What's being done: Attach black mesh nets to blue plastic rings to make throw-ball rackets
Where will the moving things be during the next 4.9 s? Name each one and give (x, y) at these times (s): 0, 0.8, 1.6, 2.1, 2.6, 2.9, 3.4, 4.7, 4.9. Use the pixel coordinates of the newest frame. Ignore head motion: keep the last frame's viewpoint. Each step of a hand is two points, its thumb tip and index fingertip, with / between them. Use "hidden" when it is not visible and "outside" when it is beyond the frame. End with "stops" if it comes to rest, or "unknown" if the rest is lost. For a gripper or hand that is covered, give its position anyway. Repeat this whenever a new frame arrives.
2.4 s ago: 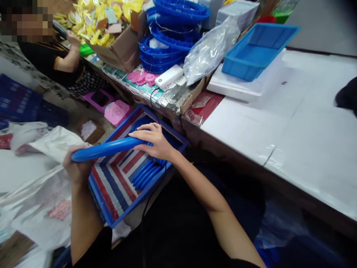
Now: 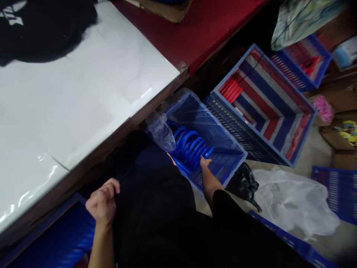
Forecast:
blue plastic ring with thin wire: (208, 155) (236, 143) (95, 153) (90, 139) (96, 113) (65, 117) (72, 116) (86, 115) (84, 113)
left hand: (106, 191)/(104, 207) (168, 151)/(163, 131) outside/(29, 173) (56, 182)/(19, 176) (95, 193)/(73, 169) (154, 181)/(123, 149) (52, 219)/(75, 201) (93, 161)/(100, 158) (90, 158)/(97, 156)
right hand: (199, 148)/(201, 147) (273, 149)/(256, 152) (106, 44)/(117, 84) (33, 45)/(29, 48) (142, 144)/(130, 151) (129, 144)/(102, 151) (119, 161)/(101, 164) (99, 162)/(99, 165) (97, 161)/(99, 162)

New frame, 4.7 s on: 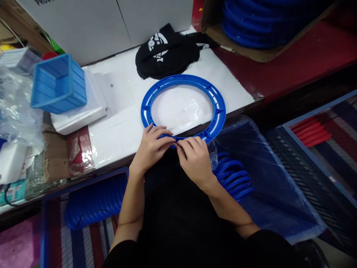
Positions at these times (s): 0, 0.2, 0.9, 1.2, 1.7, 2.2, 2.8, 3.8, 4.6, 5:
left hand: (171, 142)/(175, 142) (171, 139)/(173, 140) (170, 137)/(172, 139) (171, 137)/(172, 139) (171, 141)/(172, 141) (171, 138)/(172, 141) (172, 137)/(170, 143) (179, 136)/(182, 138) (186, 136)/(189, 137) (185, 135)/(186, 137)
right hand: (178, 144)/(174, 146) (177, 142)/(175, 145) (177, 137)/(177, 141) (177, 136)/(177, 143) (178, 143)/(173, 137) (181, 144)/(175, 140) (191, 137)/(189, 142) (197, 136)/(196, 139) (196, 136)/(194, 143) (204, 134)/(202, 137)

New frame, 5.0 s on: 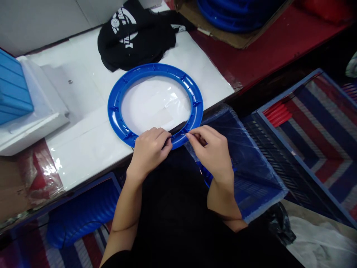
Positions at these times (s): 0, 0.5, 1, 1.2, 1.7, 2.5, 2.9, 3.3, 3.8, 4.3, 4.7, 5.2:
blue plastic ring with thin wire: (155, 107) (154, 106) (155, 107) (155, 108) (150, 114) (147, 115) (142, 115) (137, 116) (139, 115) (137, 120) (137, 119) (134, 122)
left hand: (168, 138)/(170, 139) (167, 137)/(169, 140) (172, 138)/(171, 137) (176, 133)/(177, 133) (167, 144)/(171, 145) (166, 149)/(165, 148) (164, 143)/(167, 144) (158, 144)/(160, 147) (164, 142)/(165, 141) (160, 146)/(163, 147) (162, 148)/(162, 148) (162, 145)/(164, 148)
right hand: (188, 135)/(185, 138) (185, 129)/(189, 135) (184, 131)/(190, 139) (183, 131)/(189, 140) (183, 134)/(184, 138) (180, 138)/(179, 144) (172, 140)/(174, 146) (173, 133)/(174, 136) (173, 134)/(175, 140) (175, 133)/(175, 139) (172, 132)/(173, 138) (170, 140)/(174, 144)

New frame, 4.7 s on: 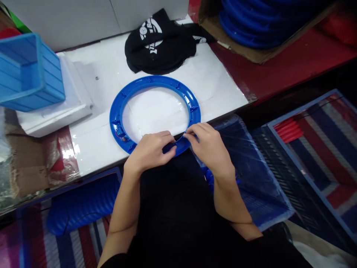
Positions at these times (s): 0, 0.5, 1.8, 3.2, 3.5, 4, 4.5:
blue plastic ring with thin wire: (155, 117) (152, 119) (152, 121) (152, 120) (150, 120) (152, 122) (157, 128)
left hand: (175, 147)/(175, 147) (175, 144)/(176, 147) (175, 144)/(179, 144) (178, 138)/(182, 136) (173, 143)/(180, 140) (176, 145)/(179, 141) (175, 146)/(175, 143)

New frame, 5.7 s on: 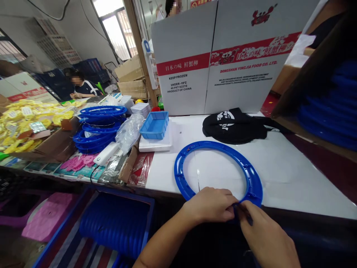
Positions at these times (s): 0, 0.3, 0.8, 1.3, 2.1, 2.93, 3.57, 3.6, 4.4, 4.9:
blue plastic ring with thin wire: (218, 181) (218, 182) (219, 180) (215, 180) (215, 180) (212, 174) (211, 172) (211, 171) stops
left hand: (232, 211)/(235, 208) (231, 213)/(232, 209) (229, 211)/(231, 208) (228, 211)/(230, 209) (224, 210)/(228, 208) (223, 207)/(225, 212) (224, 207)/(225, 212) (224, 207)/(225, 212) (222, 207)/(234, 205) (221, 207)/(235, 209)
right hand: (239, 208)/(236, 213) (242, 203)/(239, 205) (245, 205)/(241, 202) (237, 208)/(233, 206) (241, 202)/(236, 198) (245, 205)/(244, 206) (241, 201)/(243, 209) (241, 201)/(244, 209) (244, 203)/(238, 210) (242, 202)/(242, 210)

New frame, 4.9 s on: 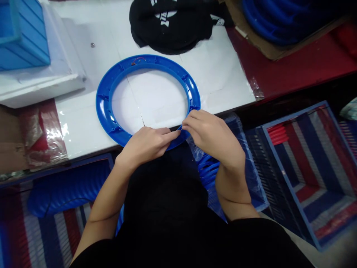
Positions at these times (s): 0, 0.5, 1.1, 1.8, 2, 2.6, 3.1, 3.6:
blue plastic ring with thin wire: (148, 103) (147, 101) (148, 101) (152, 115) (151, 112) (147, 114) stops
left hand: (167, 138)/(179, 133) (168, 140)/(177, 134) (167, 140)/(177, 133) (173, 140)/(178, 135) (173, 132)/(175, 132) (165, 133)/(168, 131) stops
right hand: (185, 125)/(185, 132) (192, 129)/(190, 131) (187, 123)/(187, 130) (186, 129)/(187, 137) (181, 127)/(183, 134) (178, 127)/(173, 132) (177, 115)/(176, 122) unknown

